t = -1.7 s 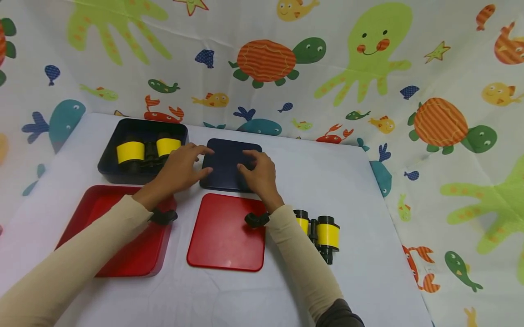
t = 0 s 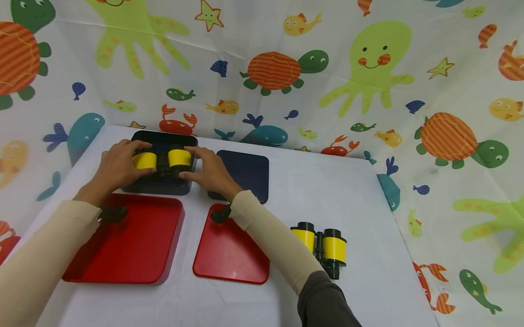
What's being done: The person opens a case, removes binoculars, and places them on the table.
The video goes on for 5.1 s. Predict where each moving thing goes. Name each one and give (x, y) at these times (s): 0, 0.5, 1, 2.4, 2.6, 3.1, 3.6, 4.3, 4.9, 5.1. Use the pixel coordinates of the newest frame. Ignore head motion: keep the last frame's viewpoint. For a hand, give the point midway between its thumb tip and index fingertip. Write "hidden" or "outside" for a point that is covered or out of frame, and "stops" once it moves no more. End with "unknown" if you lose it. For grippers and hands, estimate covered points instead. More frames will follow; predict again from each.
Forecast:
yellow and black binoculars: (162, 163) (163, 161) (162, 158) (163, 156) (161, 152) (161, 145) (180, 147) (213, 154) (235, 161) (241, 163)
left hand: (145, 158) (142, 158) (141, 157) (139, 156) (136, 151) (135, 144) (154, 146) (190, 153) (213, 159) (221, 161)
right hand: (176, 160) (171, 157) (170, 154) (175, 151) (174, 148) (176, 141) (194, 143) (227, 153) (248, 161) (254, 163)

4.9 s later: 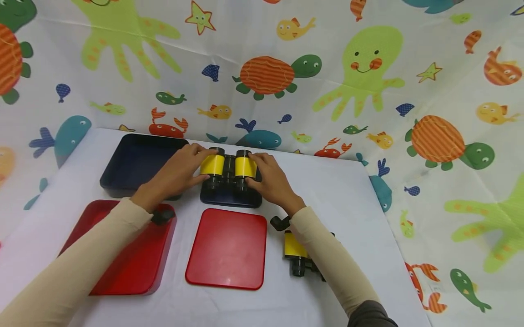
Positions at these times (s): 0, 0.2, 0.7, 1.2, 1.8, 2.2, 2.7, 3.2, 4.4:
yellow and black binoculars: (229, 168) (236, 171) (249, 178) (259, 179) (264, 181) (270, 183) (277, 185) (284, 186) (301, 190)
left hand: (207, 166) (214, 167) (229, 173) (239, 174) (246, 176) (252, 178) (260, 180) (268, 181) (287, 184)
right hand: (242, 166) (249, 169) (262, 176) (271, 178) (277, 180) (282, 182) (289, 184) (297, 186) (314, 189)

